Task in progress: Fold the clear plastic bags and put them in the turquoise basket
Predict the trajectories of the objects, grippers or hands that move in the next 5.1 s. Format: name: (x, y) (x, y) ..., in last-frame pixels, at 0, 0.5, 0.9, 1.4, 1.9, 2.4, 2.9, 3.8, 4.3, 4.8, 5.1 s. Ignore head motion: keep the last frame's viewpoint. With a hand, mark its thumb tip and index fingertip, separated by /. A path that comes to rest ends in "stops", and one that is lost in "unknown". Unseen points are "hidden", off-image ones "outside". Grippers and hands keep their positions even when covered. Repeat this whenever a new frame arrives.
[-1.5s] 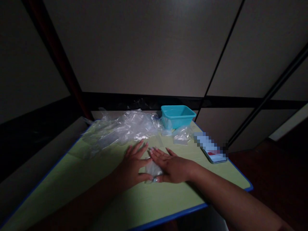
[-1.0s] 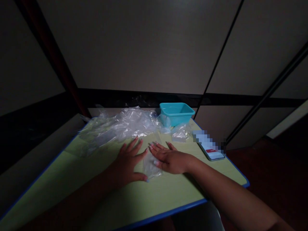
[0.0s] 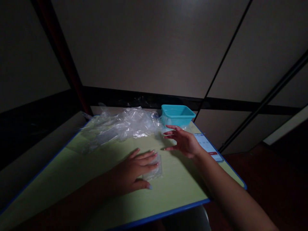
folded clear plastic bag: (154, 167) (154, 166) (153, 166) (153, 166) (152, 160) (148, 156) (146, 156) (150, 162) (149, 162) (157, 146) (158, 141)
left hand: (151, 188)/(161, 165) (150, 196)/(162, 172) (150, 197)/(161, 172) (151, 196)/(161, 172) (152, 180)/(160, 169) (145, 146)/(147, 144) (147, 152)/(151, 149) (150, 163)/(154, 156) (148, 162)/(151, 148) unknown
right hand: (175, 128)/(167, 126) (169, 133)/(162, 136) (168, 133)/(155, 137) (164, 138)/(147, 147) (165, 138)/(148, 146) (175, 136)/(153, 141) (174, 143)/(151, 144) (152, 152)/(154, 152) (151, 154)/(155, 155) (160, 140)/(161, 141) (162, 135)/(165, 137)

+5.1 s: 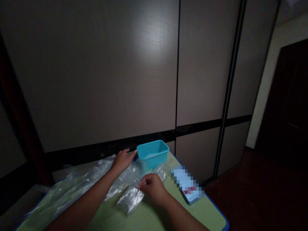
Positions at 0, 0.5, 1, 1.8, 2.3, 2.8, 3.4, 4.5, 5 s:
folded clear plastic bag: (131, 198) (131, 198) (137, 189) (162, 153) (161, 155) (161, 156) hidden (159, 156) (162, 156)
left hand: (135, 151)/(131, 153) (143, 150)/(138, 156) (145, 152)/(141, 155) stops
right hand: (137, 188)/(140, 188) (137, 188)/(139, 190) (143, 179)/(146, 182) (162, 147)/(162, 146) (161, 154)/(159, 153) (160, 153)/(157, 148) unknown

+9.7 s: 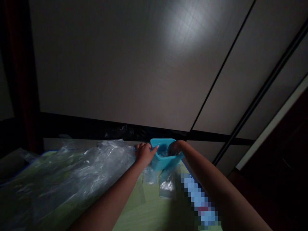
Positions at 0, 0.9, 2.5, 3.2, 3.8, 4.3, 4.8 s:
large thin clear plastic bag: hidden hidden (100, 217) (131, 197) outside (112, 198) outside
left hand: (156, 147)/(151, 150) (157, 147)/(151, 150) (101, 205)/(110, 188) outside/(113, 217) outside (84, 205)/(85, 212) unknown
right hand: (171, 156)/(169, 154) (163, 146)/(163, 144) (116, 201)/(118, 204) (158, 166)/(155, 173) (126, 201)/(126, 204) (144, 176)/(139, 176) (140, 190)/(121, 205)

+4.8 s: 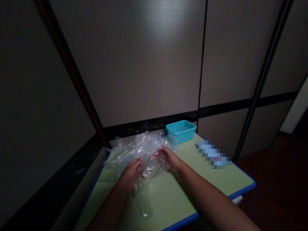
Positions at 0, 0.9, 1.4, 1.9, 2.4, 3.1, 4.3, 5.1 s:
large thin clear plastic bag: (149, 172) (148, 170) (152, 171) (154, 169) (150, 161) (152, 167) (155, 188) (162, 185)
right hand: (161, 147)/(155, 157) (156, 154)/(158, 156) (165, 144)/(165, 145) (164, 147)/(164, 148) (163, 149)/(162, 149) (165, 145)/(163, 147) (158, 158)/(162, 161) (165, 155)/(165, 156)

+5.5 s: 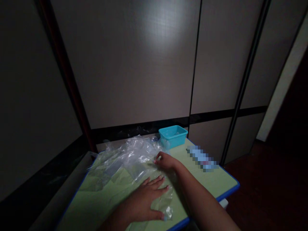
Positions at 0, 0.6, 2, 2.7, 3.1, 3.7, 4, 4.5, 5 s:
left hand: (164, 222)/(170, 188) (158, 201)/(161, 178) (138, 171)/(138, 173) (138, 168)/(139, 170) (147, 177)/(147, 178) (144, 174)/(145, 172) (148, 188)/(148, 173) (147, 185)/(144, 176) (146, 186)/(146, 171)
right hand: (154, 162)/(156, 159) (161, 168)/(161, 168) (160, 162)/(160, 161) (149, 163)/(149, 164) (150, 160)/(151, 163) (166, 143)/(169, 137) (149, 156)/(147, 157) (152, 154)/(149, 157) (155, 149)/(153, 152)

